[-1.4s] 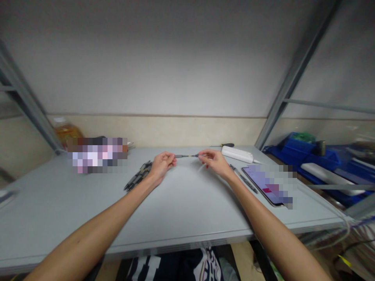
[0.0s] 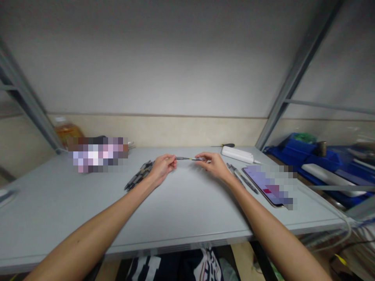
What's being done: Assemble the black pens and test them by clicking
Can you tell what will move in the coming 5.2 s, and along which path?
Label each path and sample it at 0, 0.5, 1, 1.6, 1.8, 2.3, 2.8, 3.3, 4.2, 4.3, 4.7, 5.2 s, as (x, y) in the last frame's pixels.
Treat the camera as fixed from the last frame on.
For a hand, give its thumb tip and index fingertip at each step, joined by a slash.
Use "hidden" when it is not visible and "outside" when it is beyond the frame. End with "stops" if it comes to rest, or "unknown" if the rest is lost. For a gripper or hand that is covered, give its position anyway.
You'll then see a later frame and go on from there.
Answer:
black click pen: (191, 159) (191, 160) (191, 160) (191, 163) (191, 164) (190, 165) (190, 168) (188, 171) (195, 165) (206, 161) (215, 167) (215, 167)
left hand: (178, 157)/(175, 158) (180, 161)/(180, 159) (182, 163)/(181, 162) (182, 165)/(183, 169) (181, 165)/(184, 168) (182, 165)/(182, 172) (188, 170)/(186, 175) (187, 172)/(183, 175) (193, 174)/(195, 168) (193, 174)/(194, 167) (189, 169)/(189, 172) (188, 169)/(187, 174)
right hand: (195, 161)/(195, 159) (200, 158)/(200, 165) (200, 157)/(200, 164) (197, 159)/(198, 166) (197, 160)/(197, 168) (196, 160)/(197, 167) (195, 163)/(195, 169) (189, 171)/(190, 174) (205, 149)/(203, 151) (211, 144)/(210, 148) (218, 145)/(221, 155) (217, 146)/(221, 155)

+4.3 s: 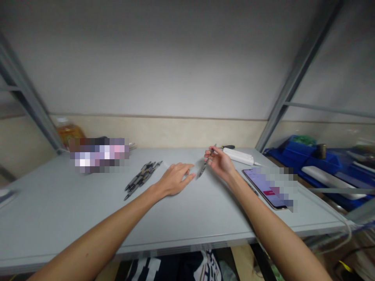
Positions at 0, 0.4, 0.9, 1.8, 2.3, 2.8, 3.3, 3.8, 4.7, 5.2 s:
black click pen: (206, 162) (216, 169) (216, 169) (217, 168) (216, 168) (216, 171) (215, 169) (211, 169) hidden hidden
left hand: (194, 175)/(195, 168) (190, 170)/(189, 174) (189, 171)/(188, 175) stops
right hand: (212, 146)/(210, 150) (218, 147)/(222, 157) (218, 147)/(221, 157) (218, 148)/(221, 157) (218, 147)/(221, 156) (216, 151)/(221, 157) (215, 149)/(215, 154) (207, 165)/(205, 168) (223, 168)/(219, 162) (225, 169)/(219, 163)

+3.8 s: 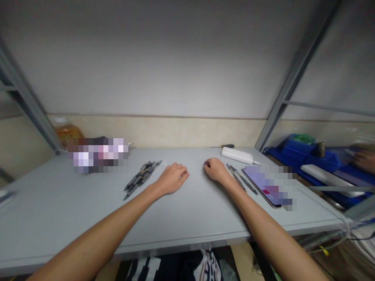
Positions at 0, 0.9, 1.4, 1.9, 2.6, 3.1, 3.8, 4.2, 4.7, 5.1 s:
left hand: (189, 174)/(187, 177) (189, 174)/(187, 177) (189, 174)/(186, 177) (189, 174)/(186, 177) (189, 175)/(187, 178) (189, 175)/(187, 178) (189, 174)/(187, 177) (189, 175)/(186, 177) (164, 168)/(167, 165) (163, 170)/(168, 167)
right hand: (206, 165)/(205, 168) (223, 167)/(218, 161) (224, 168)/(218, 162) (224, 168)/(222, 160) (228, 166)/(224, 161) (227, 167)/(224, 163) (224, 167)/(223, 164) (224, 167)/(222, 162) (216, 165)/(216, 158) (212, 167)/(211, 160)

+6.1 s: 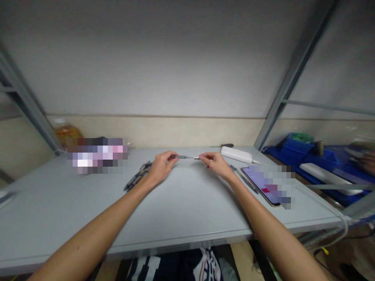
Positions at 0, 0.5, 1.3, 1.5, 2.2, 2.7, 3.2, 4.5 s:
black click pen: (189, 157) (190, 158) (191, 175) (189, 175) (191, 169) (188, 163) (191, 162) (190, 157)
left hand: (178, 159)/(179, 157) (178, 155)/(177, 160) (188, 172)/(188, 174) (184, 173)/(185, 176) (188, 169)/(186, 173) (183, 162)/(183, 163) (182, 159)/(178, 162) (174, 151)/(173, 163)
right hand: (200, 157)/(198, 159) (197, 162)/(197, 159) (186, 179)/(196, 182) (186, 178)/(190, 185) (196, 171)/(198, 171) (193, 164)/(192, 169) (196, 163)/(197, 165) (198, 158)/(198, 155)

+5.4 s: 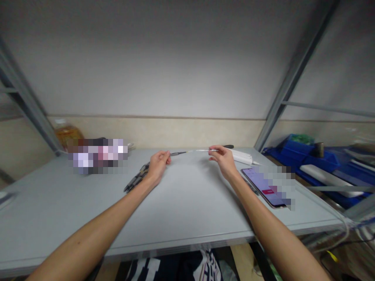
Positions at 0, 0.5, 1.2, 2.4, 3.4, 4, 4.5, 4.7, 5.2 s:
black click pen: (193, 151) (193, 153) (192, 158) (190, 158) (189, 160) (189, 161) (195, 158) (206, 157) (219, 166)
left hand: (171, 151)/(170, 158) (173, 152)/(172, 158) (178, 155)/(176, 160) (178, 156)/(175, 157) (177, 157)/(175, 160) (179, 158)/(175, 162) (185, 162)/(182, 164) (193, 177)/(194, 168) (192, 177)/(194, 177)
right hand: (209, 151)/(209, 148) (207, 152)/(207, 150) (198, 159)/(199, 157) (199, 156)/(200, 162) (198, 160)/(198, 167) (196, 160)/(196, 166) (203, 151)/(203, 158) (217, 143)/(213, 147) (224, 142)/(226, 156)

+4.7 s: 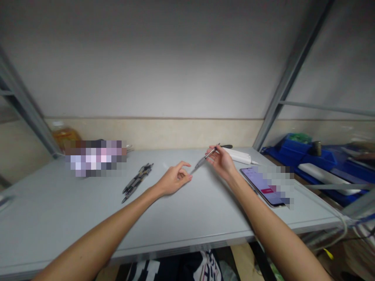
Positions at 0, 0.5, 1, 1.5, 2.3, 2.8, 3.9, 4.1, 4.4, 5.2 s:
black click pen: (205, 158) (218, 166) (219, 166) (218, 166) (218, 166) (214, 170) hidden hidden hidden hidden
left hand: (192, 178)/(193, 169) (191, 178)/(193, 177) (191, 178)/(191, 181) (191, 181)/(190, 183) (191, 181)/(190, 184) (189, 181)/(189, 183) (188, 182)/(189, 184) (189, 181)/(189, 184) (188, 180)/(188, 183) (160, 172)/(164, 168)
right hand: (215, 144)/(211, 148) (223, 142)/(224, 157) (223, 144)/(225, 156) (222, 145)/(225, 157) (218, 145)/(221, 155) (207, 159)/(203, 155) (223, 165)/(218, 162) (223, 166)/(218, 162) (222, 165)/(217, 162) (205, 167)/(204, 164)

